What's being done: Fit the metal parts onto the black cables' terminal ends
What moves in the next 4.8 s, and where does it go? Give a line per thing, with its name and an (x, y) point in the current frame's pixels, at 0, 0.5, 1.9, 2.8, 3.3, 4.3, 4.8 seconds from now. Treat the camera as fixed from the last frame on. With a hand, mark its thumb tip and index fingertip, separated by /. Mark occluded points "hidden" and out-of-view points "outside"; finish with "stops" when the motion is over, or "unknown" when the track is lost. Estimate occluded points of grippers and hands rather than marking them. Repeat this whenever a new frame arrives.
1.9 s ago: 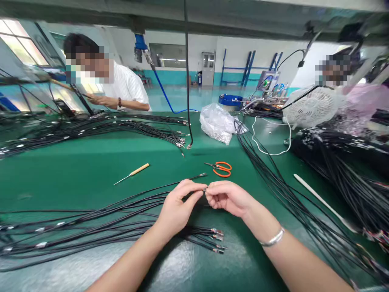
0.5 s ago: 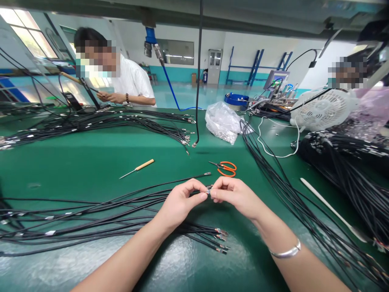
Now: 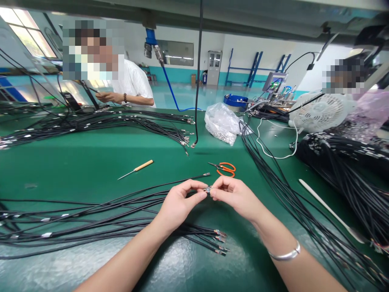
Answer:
orange-handled scissors: (224, 169) (224, 169) (224, 169) (223, 167) (233, 181) (234, 224) (234, 223)
bundle of black cables with metal terminals: (105, 221) (105, 221) (102, 222) (103, 220) (102, 222) (92, 228) (91, 229)
left hand: (207, 194)/(207, 189) (207, 192)/(207, 196) (201, 194)/(213, 192) (206, 195)/(210, 195) (205, 199)/(209, 201) (207, 211)/(212, 215) (208, 214)/(211, 219)
right hand: (211, 192)/(214, 194) (212, 193)/(214, 197) (212, 192)/(214, 196) (221, 176)/(219, 178) (236, 185)/(231, 172) (234, 225)/(226, 208) (233, 226)/(226, 207)

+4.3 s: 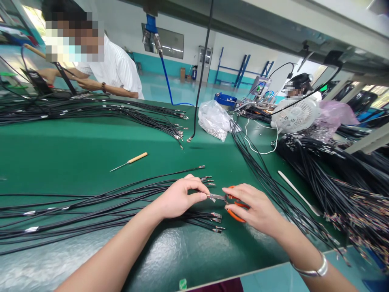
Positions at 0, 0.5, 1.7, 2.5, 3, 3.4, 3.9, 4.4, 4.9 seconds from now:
orange-handled scissors: (232, 204) (231, 203) (241, 197) (242, 195) (243, 194) (244, 195) (244, 195) (244, 195) (243, 200)
bundle of black cables with metal terminals: (98, 213) (97, 214) (102, 211) (133, 199) (129, 200) (128, 200) (126, 201) (126, 202) (122, 205)
left hand: (208, 195)/(211, 199) (209, 197)/(211, 202) (207, 188)/(211, 188) (208, 189)/(214, 181) (206, 184)/(213, 179) (211, 184)/(216, 182) (210, 184)/(214, 182) (211, 191)/(216, 190) (205, 195)/(214, 193)
right hand: (230, 206)/(223, 192) (229, 206)/(223, 192) (239, 197)/(236, 187) (213, 183)/(212, 181) (217, 180)/(219, 182) (217, 182)/(221, 184) (216, 181)/(215, 184) (219, 186)/(221, 191) (216, 190)/(217, 188)

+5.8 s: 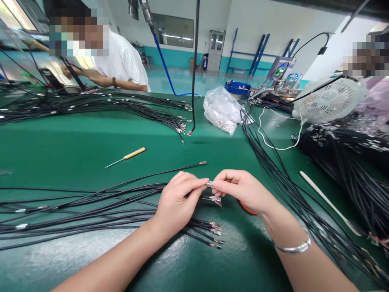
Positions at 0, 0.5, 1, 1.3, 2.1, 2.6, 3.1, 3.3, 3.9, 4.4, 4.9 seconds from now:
orange-handled scissors: (247, 208) (248, 209) (251, 209) (252, 210) (251, 211) (250, 206) (252, 212) (249, 209) (250, 210) (253, 212) (258, 195)
bundle of black cables with metal terminals: (97, 212) (95, 212) (98, 212) (96, 216) (94, 213) (96, 212) (94, 214) (92, 215) (94, 215) (92, 213) (88, 216)
left hand: (204, 186)/(211, 182) (204, 187)/(211, 183) (211, 202)/(219, 198) (209, 194)/(214, 195) (207, 191)/(210, 189) (209, 199)/(213, 202) (205, 189)/(213, 180) (207, 190)/(214, 188) (206, 189)/(213, 189) (197, 181)/(199, 178) (201, 185)/(205, 183)
right hand: (214, 184)/(216, 190) (215, 183)/(215, 188) (218, 193)/(218, 192) (215, 187)/(215, 191) (215, 190)/(215, 194) (220, 188)/(221, 195) (217, 187)/(217, 188) (218, 191)/(217, 187) (217, 192)/(219, 194) (220, 194)/(223, 204) (208, 182)/(210, 187)

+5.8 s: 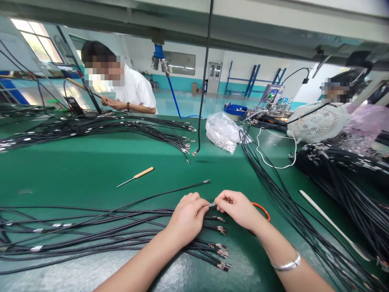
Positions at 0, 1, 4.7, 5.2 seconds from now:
orange-handled scissors: (261, 211) (244, 230) hidden hidden
left hand: (207, 207)/(211, 210) (205, 200)/(211, 194) (194, 205)/(190, 200) unknown
right hand: (216, 201)/(218, 208) (216, 197)/(214, 190) unknown

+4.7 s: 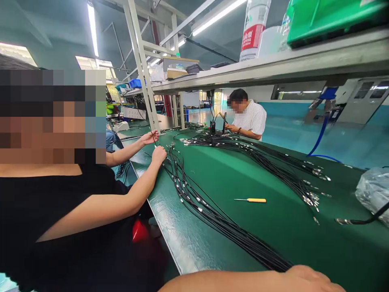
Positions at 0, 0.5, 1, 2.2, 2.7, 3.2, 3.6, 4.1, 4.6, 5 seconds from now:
bundle of black cables with metal terminals: (222, 223) (228, 227) (237, 233) (268, 242) (274, 246) (275, 246) (281, 251) (280, 248) (285, 251) (285, 252)

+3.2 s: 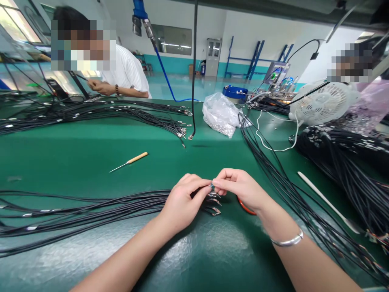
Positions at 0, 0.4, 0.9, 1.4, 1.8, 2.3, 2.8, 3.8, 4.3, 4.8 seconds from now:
bundle of black cables with metal terminals: (102, 213) (106, 213) (103, 212) (108, 211) (110, 210) (109, 212) (106, 213) (117, 212) (109, 211) (106, 214)
left hand: (209, 187)/(215, 187) (209, 189)/(210, 189) (207, 189)/(212, 189) (209, 189)/(213, 190) (208, 189)/(212, 191) (200, 187)/(204, 186) (199, 193)/(202, 191) (197, 187)/(197, 189) (211, 193)/(213, 192) (211, 193)/(211, 191)
right hand: (214, 182)/(217, 187) (212, 184)/(215, 185) (215, 186)/(215, 184) (213, 184)/(215, 185) (214, 184)/(216, 185) (217, 183)/(216, 184) (216, 191)/(215, 188) (219, 192)/(220, 188) (219, 193)/(217, 191) (215, 193)/(218, 193)

